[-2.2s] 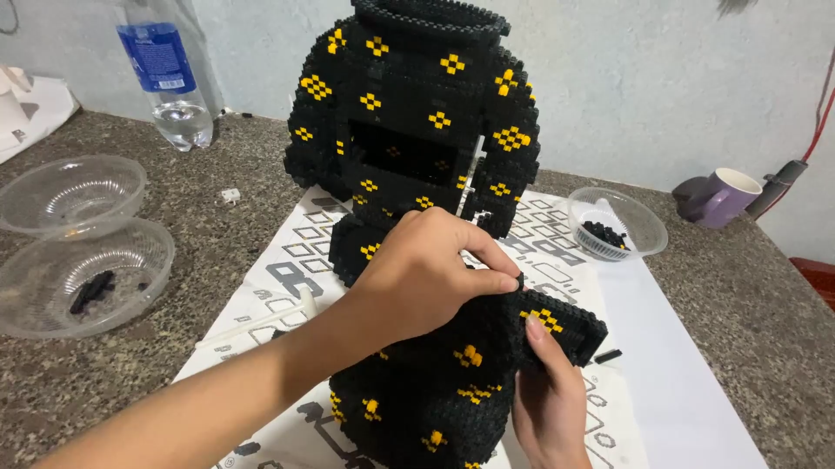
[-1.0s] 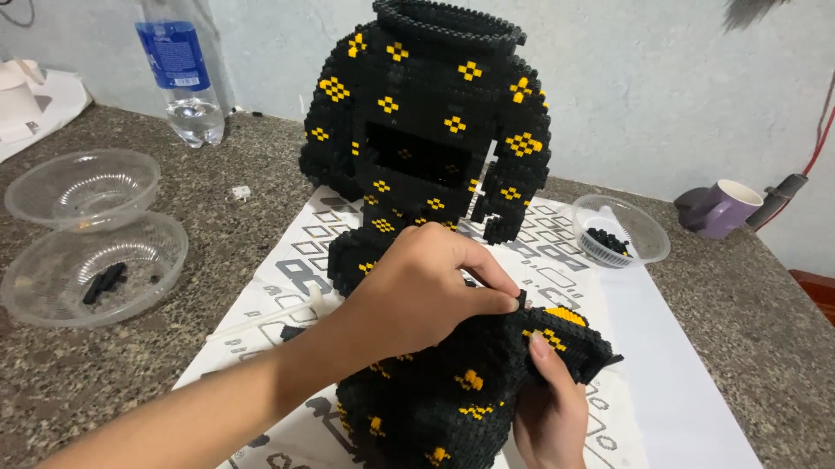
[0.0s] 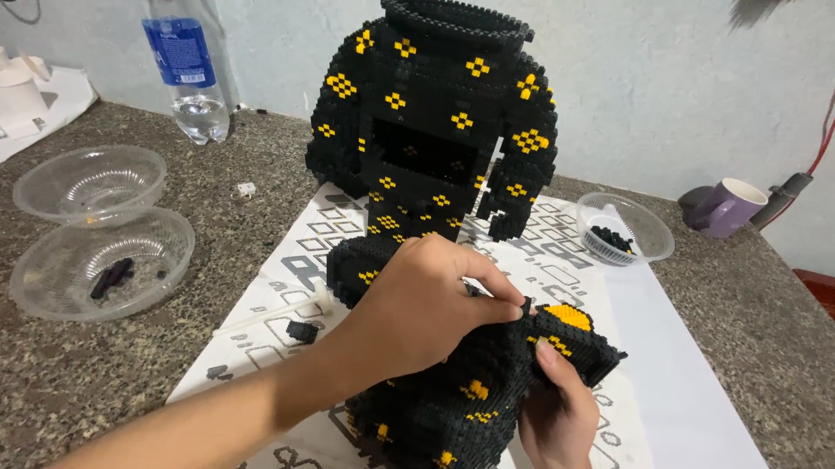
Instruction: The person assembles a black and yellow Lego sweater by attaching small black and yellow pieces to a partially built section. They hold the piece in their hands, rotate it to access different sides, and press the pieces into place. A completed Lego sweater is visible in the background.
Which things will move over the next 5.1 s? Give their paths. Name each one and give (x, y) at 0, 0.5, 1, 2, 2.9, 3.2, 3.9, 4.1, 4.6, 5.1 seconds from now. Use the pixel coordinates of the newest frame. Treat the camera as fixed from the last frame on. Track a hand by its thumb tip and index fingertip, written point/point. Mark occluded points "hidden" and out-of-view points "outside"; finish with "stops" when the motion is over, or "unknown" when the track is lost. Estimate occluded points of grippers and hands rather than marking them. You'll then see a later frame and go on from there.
left hand: (522, 310)/(516, 309) (519, 313)/(516, 308) (519, 305)/(519, 305) (517, 281)/(527, 291) (510, 286)/(526, 296) (508, 286)/(527, 299) (518, 304)/(508, 312) (506, 298)/(498, 311) stops
right hand: (540, 347)/(520, 333) (541, 349)/(524, 334) (539, 340)/(524, 314) (545, 319)/(519, 311) (547, 328)/(524, 304) (549, 326)/(527, 302) (538, 332)/(523, 307) (532, 339)/(520, 306) (534, 339)/(514, 319) (532, 336)/(520, 315)

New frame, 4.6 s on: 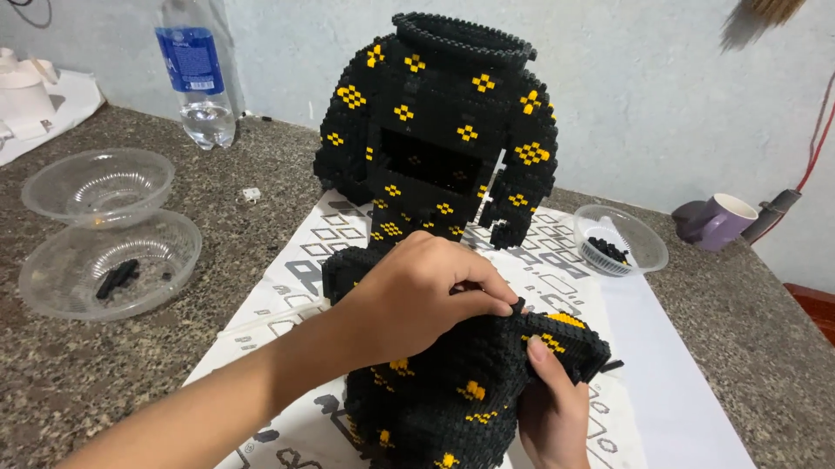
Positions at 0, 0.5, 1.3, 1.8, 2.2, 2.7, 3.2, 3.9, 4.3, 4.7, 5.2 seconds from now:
small black Lego piece: (518, 306) (516, 305) (521, 307) (523, 306) (527, 306) (532, 304) (534, 303) (532, 309) (533, 306) (538, 308) (535, 316)
left hand: (509, 302)/(508, 309) (506, 303)/(503, 312) (514, 309)/(509, 316) (517, 307)/(511, 317) (520, 307)/(518, 312) (527, 303)/(520, 307) (525, 301)/(524, 307) (519, 309)/(506, 316) (521, 310)/(511, 318) (514, 320)/(517, 330) (531, 314)/(509, 319)

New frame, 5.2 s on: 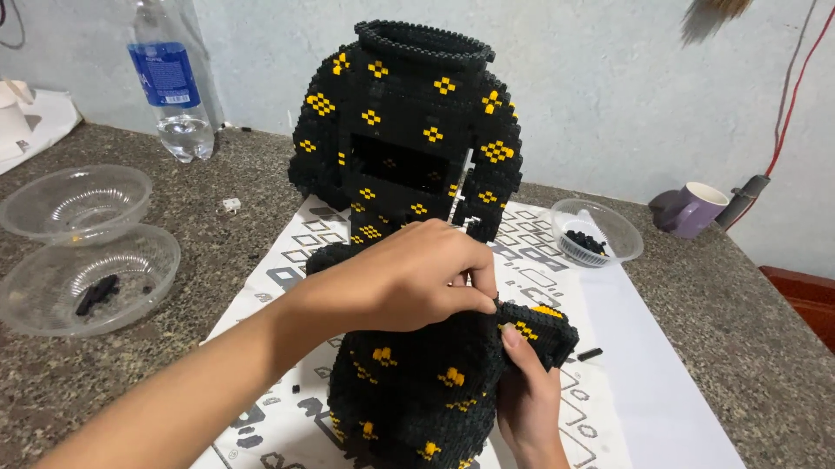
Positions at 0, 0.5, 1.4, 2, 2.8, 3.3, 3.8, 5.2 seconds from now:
partly built black and yellow Lego section: (427, 361) (426, 362) (433, 381) (432, 390) stops
small black Lego piece: (497, 305) (494, 298) (511, 313) (522, 329) (515, 330) (507, 331) (505, 325) (489, 353)
left hand: (493, 303)/(474, 309) (489, 298)/(478, 305) (495, 307)/(515, 306) (504, 337)/(518, 329) (493, 341)/(509, 331) (481, 350)/(506, 325) (471, 341)/(501, 315) (492, 328)/(500, 345)
right hand: (508, 331)/(500, 319) (507, 331)/(497, 322) (508, 345)/(520, 291) (523, 354)/(577, 311) (523, 343)/(574, 302) (517, 345)/(535, 305) (518, 336)/(521, 294) (501, 351)/(545, 303)

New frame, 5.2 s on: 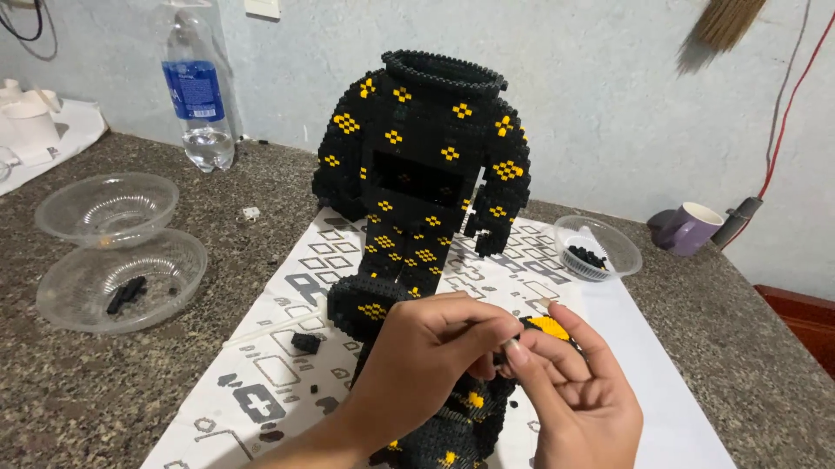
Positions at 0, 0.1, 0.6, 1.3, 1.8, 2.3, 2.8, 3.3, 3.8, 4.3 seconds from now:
small black Lego piece: (504, 349) (504, 355) (510, 346) (512, 343) (514, 344) (514, 341) (513, 339) (510, 339) (512, 343) (512, 322)
left hand: (509, 324)/(515, 340) (511, 328)/(515, 349) (506, 335)/(508, 342) (505, 335)/(507, 335) (507, 329)/(508, 332) (508, 326)/(509, 328) (507, 325)/(506, 325) (507, 319)/(506, 327) (510, 326)/(514, 335) (500, 314)/(505, 324)
right hand: (514, 349)/(553, 308) (513, 353)/(551, 313) (509, 355)/(554, 306) (517, 361)/(538, 304) (519, 358)/(534, 302) (517, 359)/(537, 303) (517, 358)/(534, 301) (513, 357)/(529, 304) (510, 357)/(541, 302) (523, 339)/(566, 272)

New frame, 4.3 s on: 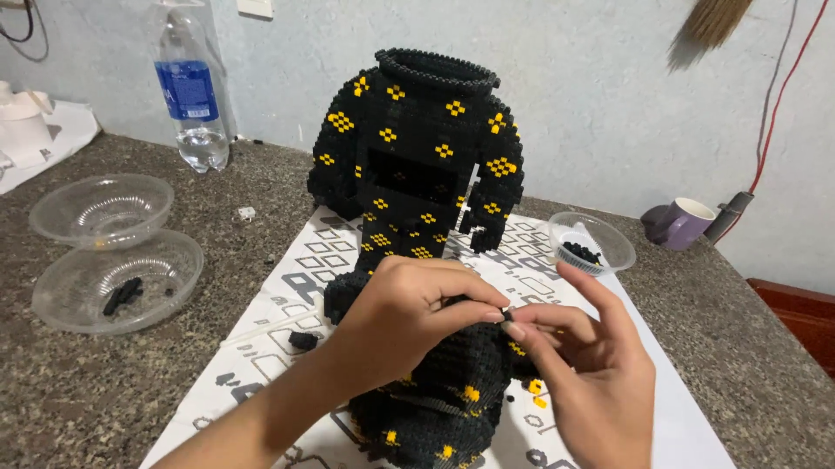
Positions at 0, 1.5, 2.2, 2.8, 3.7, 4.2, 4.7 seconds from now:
left hand: (494, 308)/(499, 317) (487, 325)/(498, 324) (427, 255)/(449, 258) (423, 260)/(441, 265) (485, 319)/(508, 326) (490, 320)/(505, 320) (483, 315)/(496, 308)
right hand: (517, 332)/(559, 265) (510, 332)/(505, 280) stops

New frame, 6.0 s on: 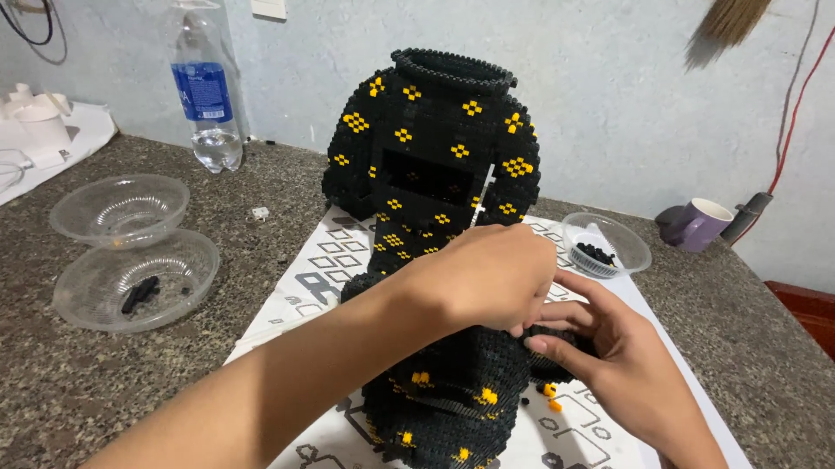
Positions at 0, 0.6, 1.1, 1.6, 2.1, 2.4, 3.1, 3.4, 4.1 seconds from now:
small black Lego piece: hidden hidden hidden (514, 295) (519, 309) (521, 313) (527, 323) (526, 324) (529, 332)
left hand: (516, 312)/(511, 329) (517, 267)/(513, 276) (493, 263)/(518, 255) (516, 304)/(531, 290) (522, 316)/(531, 307) (531, 316)/(540, 318) (525, 330)/(542, 323) (526, 329)/(534, 326) (521, 328)/(529, 330)
right hand: (540, 346)/(540, 278) (538, 354)/(542, 283) (538, 348)/(535, 293) stops

